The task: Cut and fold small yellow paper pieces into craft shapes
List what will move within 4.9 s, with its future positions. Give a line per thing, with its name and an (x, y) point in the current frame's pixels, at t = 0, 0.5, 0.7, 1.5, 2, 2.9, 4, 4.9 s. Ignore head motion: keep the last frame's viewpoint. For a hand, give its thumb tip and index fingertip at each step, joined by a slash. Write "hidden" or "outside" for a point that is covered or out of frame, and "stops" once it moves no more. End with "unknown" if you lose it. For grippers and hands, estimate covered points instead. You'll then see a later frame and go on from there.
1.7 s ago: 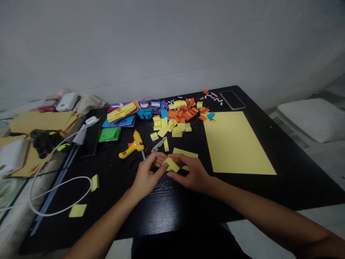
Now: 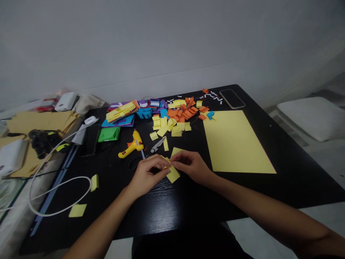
left hand: (170, 169)/(172, 167) (169, 168)/(170, 166) (169, 168)/(170, 166) (170, 166)/(170, 165) (168, 165)/(169, 163) (169, 164)/(167, 161) (167, 164)/(167, 167) (166, 165)/(166, 169)
right hand: (171, 164)/(170, 162) (170, 165)/(170, 164) (170, 166)/(171, 164) (172, 165)/(170, 163) (170, 166)/(170, 162) (175, 172)/(165, 169) (171, 171)/(170, 164) (173, 172)/(169, 166)

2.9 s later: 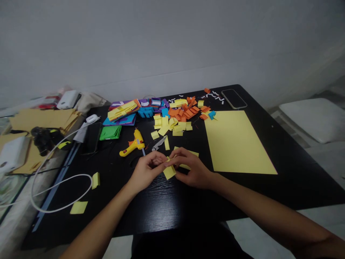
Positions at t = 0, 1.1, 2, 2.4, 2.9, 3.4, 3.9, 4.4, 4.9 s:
left hand: (170, 163)/(167, 161) (168, 163)/(167, 167) (167, 164)/(167, 168) (169, 166)/(167, 170) (170, 167)/(168, 173) (171, 170)/(170, 175) (172, 169)/(169, 175) (169, 167)/(169, 170) (171, 168)/(168, 173)

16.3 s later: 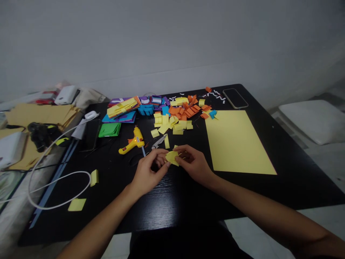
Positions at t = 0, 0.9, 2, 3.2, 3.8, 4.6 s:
small folded yellow paper piece: (172, 158) (171, 160) (170, 160) (167, 169) (168, 162) (167, 160)
left hand: (168, 162)/(168, 153) (166, 161)/(170, 160) (168, 163)/(170, 158) (170, 163)/(167, 166) (165, 163)/(166, 157) (166, 160)/(167, 158)
right hand: (175, 158)/(173, 151) (174, 160)/(171, 152) (174, 160)/(174, 157) (173, 166)/(171, 168) (173, 161)/(174, 161) (171, 162)/(170, 156)

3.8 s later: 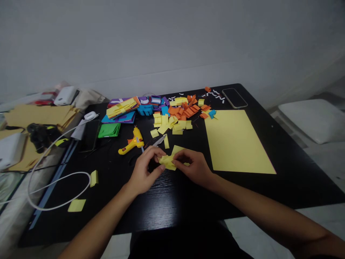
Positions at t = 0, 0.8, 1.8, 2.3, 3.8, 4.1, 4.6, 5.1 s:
right hand: (173, 161)/(174, 161) (171, 162)/(170, 156) (171, 160)/(171, 159) (170, 161)/(171, 160) (170, 164)/(166, 158) (170, 165)/(167, 159) (169, 165)/(170, 162) (173, 161)/(174, 157)

